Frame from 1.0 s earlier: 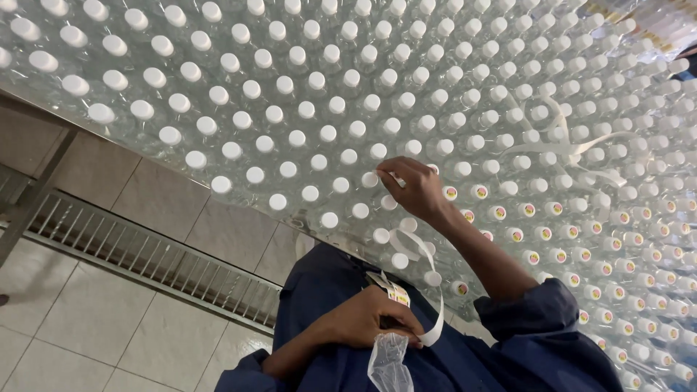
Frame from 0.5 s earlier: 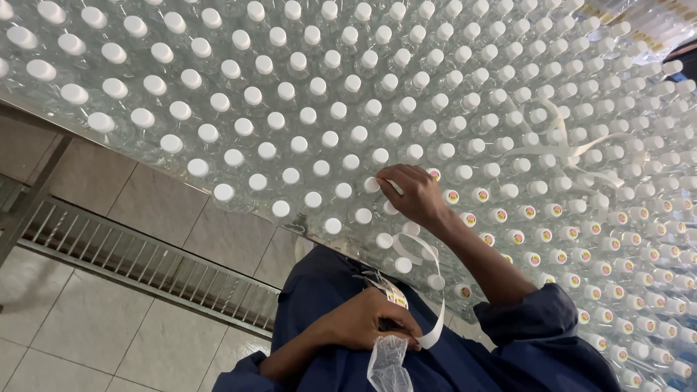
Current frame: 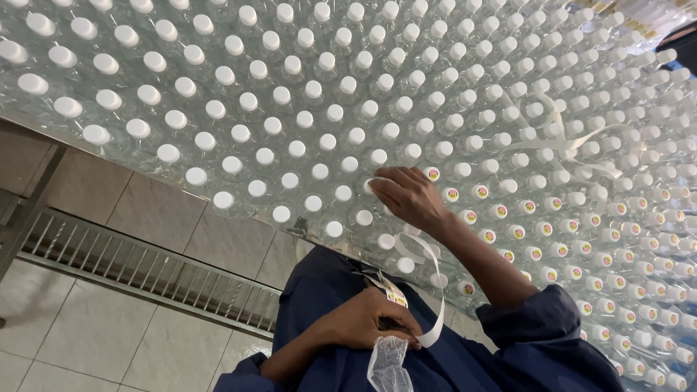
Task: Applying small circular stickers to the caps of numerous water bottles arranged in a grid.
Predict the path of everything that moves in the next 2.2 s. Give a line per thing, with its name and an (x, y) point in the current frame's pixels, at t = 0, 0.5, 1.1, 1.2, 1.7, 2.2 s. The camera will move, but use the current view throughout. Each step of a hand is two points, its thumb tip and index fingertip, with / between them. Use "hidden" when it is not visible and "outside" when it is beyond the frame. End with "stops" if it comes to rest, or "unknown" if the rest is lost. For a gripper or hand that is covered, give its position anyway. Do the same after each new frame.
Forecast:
strip of round stickers on white backing paper: (396, 299) (383, 296) (352, 257) (354, 261) (304, 324) (316, 388)
left hand: (415, 344)/(422, 338) (404, 337)/(408, 329) (362, 277)/(354, 285) (362, 284)/(360, 287) (343, 350)/(333, 350) outside
right hand: (375, 187)/(372, 185) (392, 191)/(387, 186) (365, 275)/(365, 261) (368, 280)/(368, 266) (350, 361)/(335, 346) outside

